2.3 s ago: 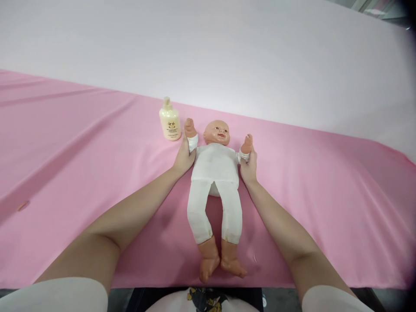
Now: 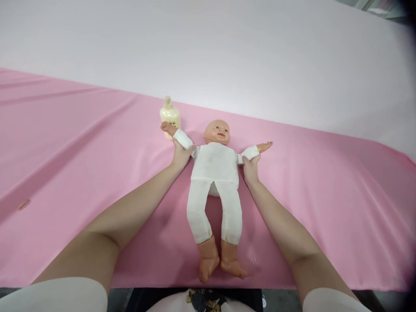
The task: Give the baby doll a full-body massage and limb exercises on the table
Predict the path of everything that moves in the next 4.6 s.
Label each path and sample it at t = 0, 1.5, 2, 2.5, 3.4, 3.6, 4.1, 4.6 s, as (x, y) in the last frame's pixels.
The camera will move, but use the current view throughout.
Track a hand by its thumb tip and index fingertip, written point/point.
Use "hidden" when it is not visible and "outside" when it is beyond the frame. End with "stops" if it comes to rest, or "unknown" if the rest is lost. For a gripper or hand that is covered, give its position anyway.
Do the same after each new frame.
left hand: (195, 145)/(183, 135) (197, 154)/(206, 140) (195, 151)/(193, 144) (195, 150)/(187, 134) (192, 146)/(187, 137) (195, 147)/(192, 134) (198, 154)/(204, 138) (190, 144)/(181, 134)

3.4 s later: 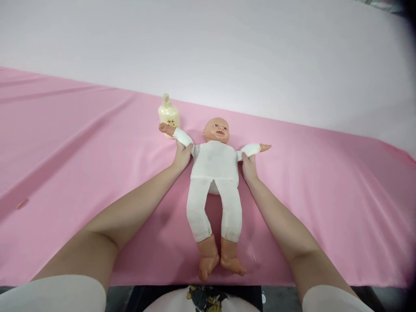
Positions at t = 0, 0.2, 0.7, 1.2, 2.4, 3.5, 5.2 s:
left hand: (191, 144)/(186, 136) (194, 145)/(191, 133) (197, 152)/(204, 136) (189, 142)/(179, 132) (189, 142)/(180, 130) (194, 147)/(179, 130) (197, 151)/(205, 139)
right hand: (243, 153)/(246, 147) (242, 154)/(243, 145) (237, 155)/(237, 146) (245, 154)/(252, 147) unknown

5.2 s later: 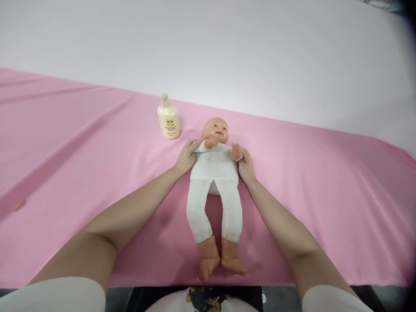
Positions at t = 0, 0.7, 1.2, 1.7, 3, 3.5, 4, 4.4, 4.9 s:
left hand: (197, 151)/(204, 139) (189, 146)/(180, 132) (195, 153)/(205, 140) (192, 146)/(190, 141) (196, 148)/(197, 139) unknown

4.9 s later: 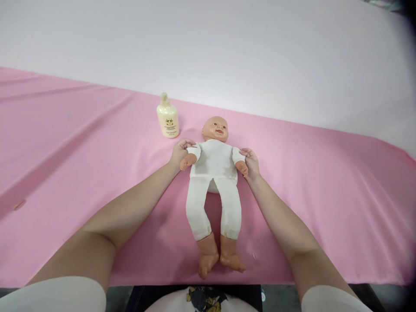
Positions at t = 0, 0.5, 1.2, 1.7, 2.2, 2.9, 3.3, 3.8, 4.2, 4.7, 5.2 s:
left hand: (196, 149)/(194, 145) (195, 146)/(192, 142) (195, 144)/(190, 138) (193, 143)/(193, 135) (196, 145)/(195, 139) (193, 148)/(192, 136) (193, 152)/(194, 139) (197, 150)/(191, 149) (196, 147)/(191, 146) (198, 147)/(191, 142) (197, 146)/(195, 141)

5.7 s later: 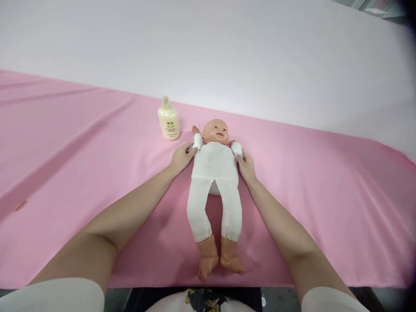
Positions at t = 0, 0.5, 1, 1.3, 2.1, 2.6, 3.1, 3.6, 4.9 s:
right hand: (237, 154)/(235, 149) (237, 155)/(235, 149) (237, 157)/(233, 146) (237, 158)/(231, 147) (238, 159)/(241, 161) (238, 159)/(242, 161) unknown

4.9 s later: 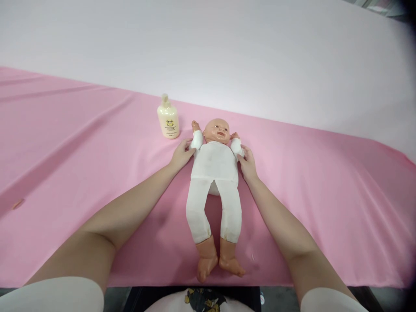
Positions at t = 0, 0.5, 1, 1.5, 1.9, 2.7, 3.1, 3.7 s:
right hand: (237, 155)/(240, 146) (238, 157)/(240, 155) (239, 154)/(240, 150) (238, 152)/(240, 145) (237, 153)/(237, 146) (236, 155)/(240, 146) (238, 158)/(240, 157) (239, 153)/(242, 146)

